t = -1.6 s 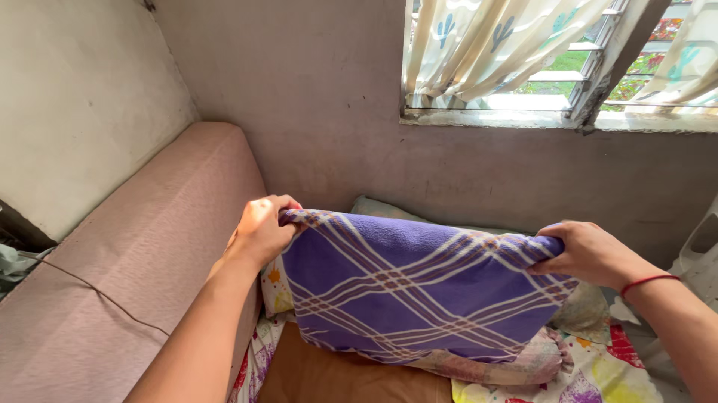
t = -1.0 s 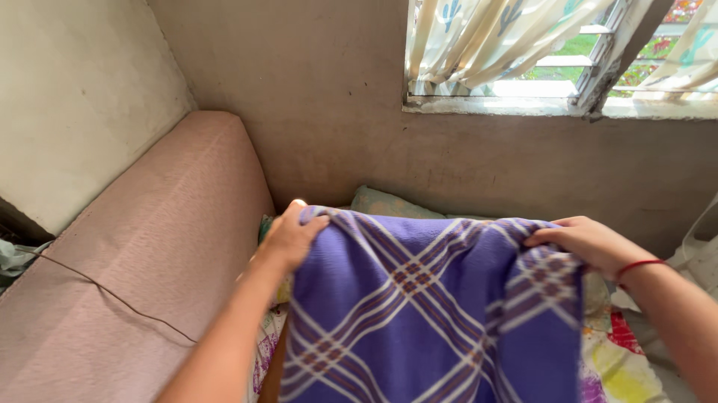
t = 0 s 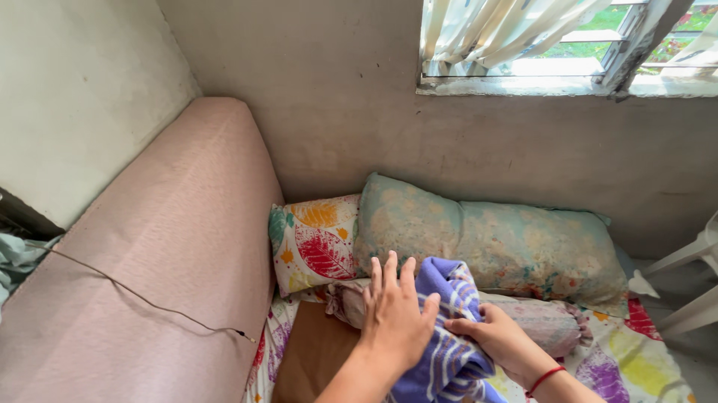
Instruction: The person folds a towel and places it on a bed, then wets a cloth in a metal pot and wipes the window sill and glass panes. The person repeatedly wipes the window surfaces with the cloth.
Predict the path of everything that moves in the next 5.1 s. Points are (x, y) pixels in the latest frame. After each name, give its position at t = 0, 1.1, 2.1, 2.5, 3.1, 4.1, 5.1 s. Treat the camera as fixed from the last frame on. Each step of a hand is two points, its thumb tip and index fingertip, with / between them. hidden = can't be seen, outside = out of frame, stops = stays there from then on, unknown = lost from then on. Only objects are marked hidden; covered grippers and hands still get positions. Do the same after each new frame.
purple plaid towel: (449, 330) (524, 188) (517, 215) stops
left hand: (435, 295)/(407, 257) (538, 213)/(517, 165) outside outside outside outside outside
right hand: (450, 324)/(451, 324) (610, 156)/(605, 155) outside outside outside outside outside

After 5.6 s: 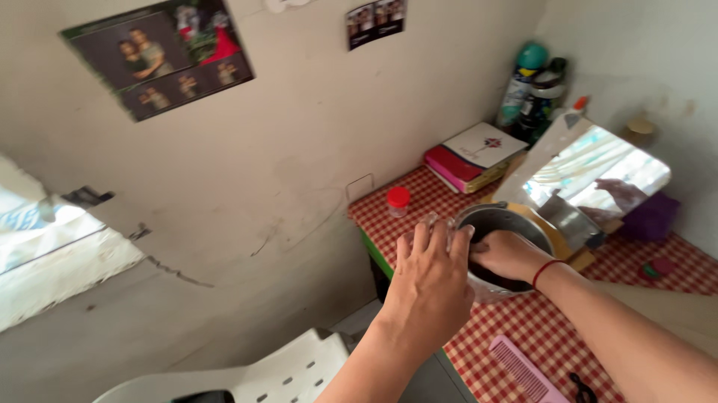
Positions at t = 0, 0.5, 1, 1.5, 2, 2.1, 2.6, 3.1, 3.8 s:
left hand: (459, 287)/(460, 226) (475, 278)/(478, 224) (484, 282)/(481, 239) (492, 284)/(484, 239) (483, 284)/(471, 241) (482, 287)/(470, 245) (476, 284)/(466, 243) (483, 274)/(474, 239) (474, 268)/(469, 221)
right hand: (467, 250)/(480, 266) (474, 259)/(496, 273) (472, 261)/(477, 264) (476, 248)/(481, 254) (473, 245)/(484, 253) (473, 238)/(481, 248) (478, 256)/(484, 253) (469, 232)/(487, 245) (474, 226)/(498, 245)

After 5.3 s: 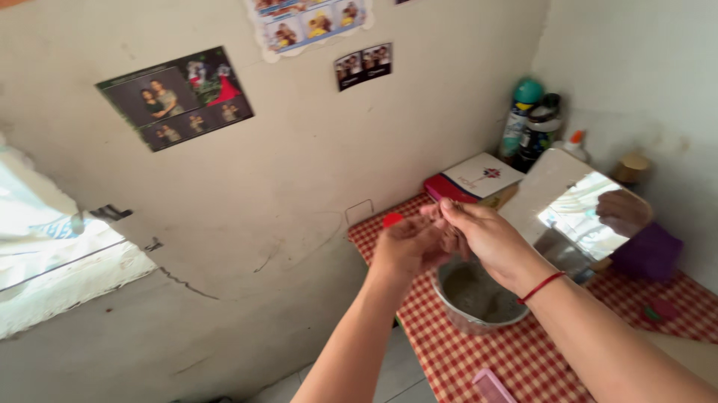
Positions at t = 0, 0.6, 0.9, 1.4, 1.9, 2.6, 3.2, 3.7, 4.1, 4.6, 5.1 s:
pinkish-brown cleaning cloth: (442, 238) (235, 238) (121, 283) (4, 295) outside outside outside outside outside outside outside
cream cactus-print curtain: (39, 218) (39, 218) (39, 218) (39, 218) (39, 218) (39, 218) (39, 218) (39, 218) (39, 218) outside outside
left hand: (436, 224)/(439, 223) (198, 212)/(207, 211) (80, 268)/(90, 267) outside outside outside outside outside outside outside outside
right hand: (447, 203)/(428, 216) (249, 228)/(242, 216) (131, 270)/(124, 273) (5, 290)/outside outside outside outside outside (18, 214)/outside outside outside

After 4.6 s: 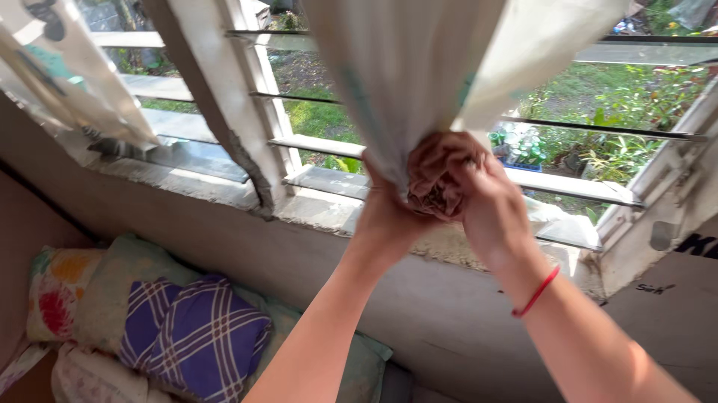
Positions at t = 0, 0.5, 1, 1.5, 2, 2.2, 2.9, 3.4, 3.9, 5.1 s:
pinkish-brown cleaning cloth: (440, 177) (372, 247) (314, 198) (330, 185) (310, 200) (303, 194) (292, 185) (291, 186) (311, 194) (440, 206)
cream cactus-print curtain: (421, 78) (287, 98) (239, 112) (144, 110) (121, 76) (122, 15) outside outside outside (108, 7)
left hand: (453, 211)/(406, 147) (253, 157)/(271, 150) (221, 168)/(257, 164) (122, 144)/(140, 129) (55, 28)/(65, 21) outside (179, 5)/outside (177, 20)/(176, 10) (191, 10)/(202, 4) (359, 220)/(369, 173)
right hand: (455, 160)/(436, 146) (374, 235)/(379, 196) (311, 157)/(279, 143) (333, 154)/(323, 170) (307, 174)/(299, 183) (311, 171)/(294, 180) (309, 164)/(290, 166) (307, 163)/(290, 167) (320, 187)/(313, 182) (475, 201)/(460, 184)

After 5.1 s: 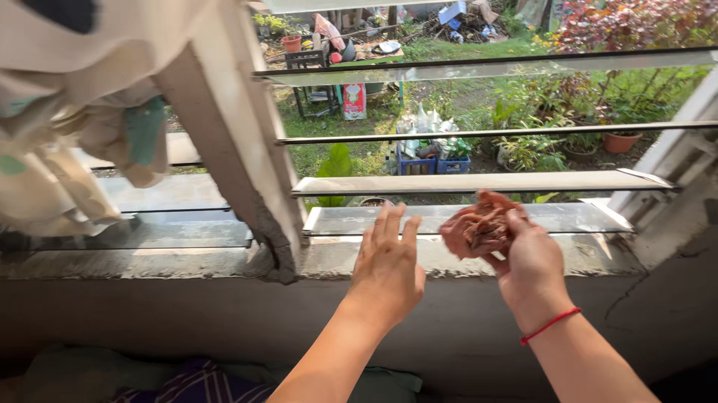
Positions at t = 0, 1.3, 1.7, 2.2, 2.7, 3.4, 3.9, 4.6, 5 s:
pinkish-brown cleaning cloth: (480, 227) (551, 228) (561, 215) (512, 204) (462, 205) (553, 203) (563, 208) (536, 212) (482, 215)
left hand: (412, 262)/(411, 211) (427, 279)/(416, 227) (466, 284)/(452, 225) (442, 293)/(429, 231) (442, 295)/(427, 231) (448, 297)/(431, 236) (439, 290)/(430, 234) (447, 280)/(434, 228) (465, 278)/(462, 226)
right hand: (516, 216)/(495, 202) (562, 237)/(568, 238) (545, 225)/(549, 211) (506, 223)/(496, 200) (448, 224)/(448, 212) (525, 209)/(535, 201) (534, 217)/(552, 216) (535, 229)/(524, 207) (471, 243)/(469, 228)

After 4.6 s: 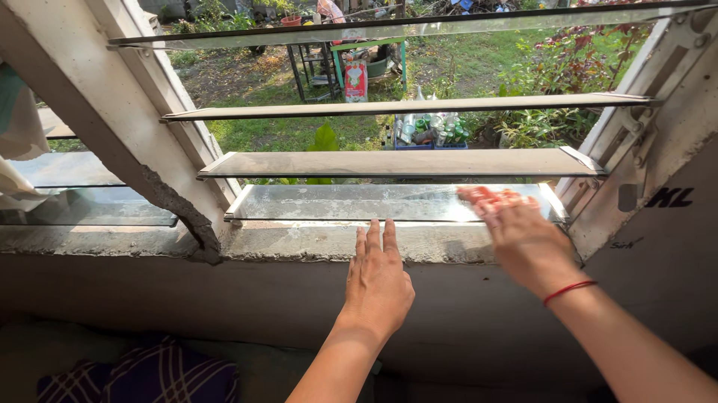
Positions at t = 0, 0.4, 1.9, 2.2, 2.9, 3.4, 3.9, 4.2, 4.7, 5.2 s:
pinkish-brown cleaning cloth: (494, 200) (442, 205) (538, 196) (504, 193) (350, 200) (295, 190) (279, 203) (279, 199) (371, 198) (455, 195)
left hand: (395, 273)/(384, 221) (412, 270)/(411, 217) (396, 288)/(391, 239) (389, 286)/(385, 236) (304, 254)/(294, 199) (279, 258)/(265, 205) (296, 223)/(310, 162) (308, 214)/(323, 165) (308, 216)/(316, 168) (304, 220)/(307, 165)
right hand: (492, 218)/(483, 195) (428, 234)/(431, 219) (507, 211)/(540, 215) (465, 205)/(485, 182) (319, 216)/(343, 193) (282, 220)/(281, 192) (292, 243)/(282, 206) (290, 236)/(276, 209) (377, 237)/(379, 201) (424, 222)/(446, 186)

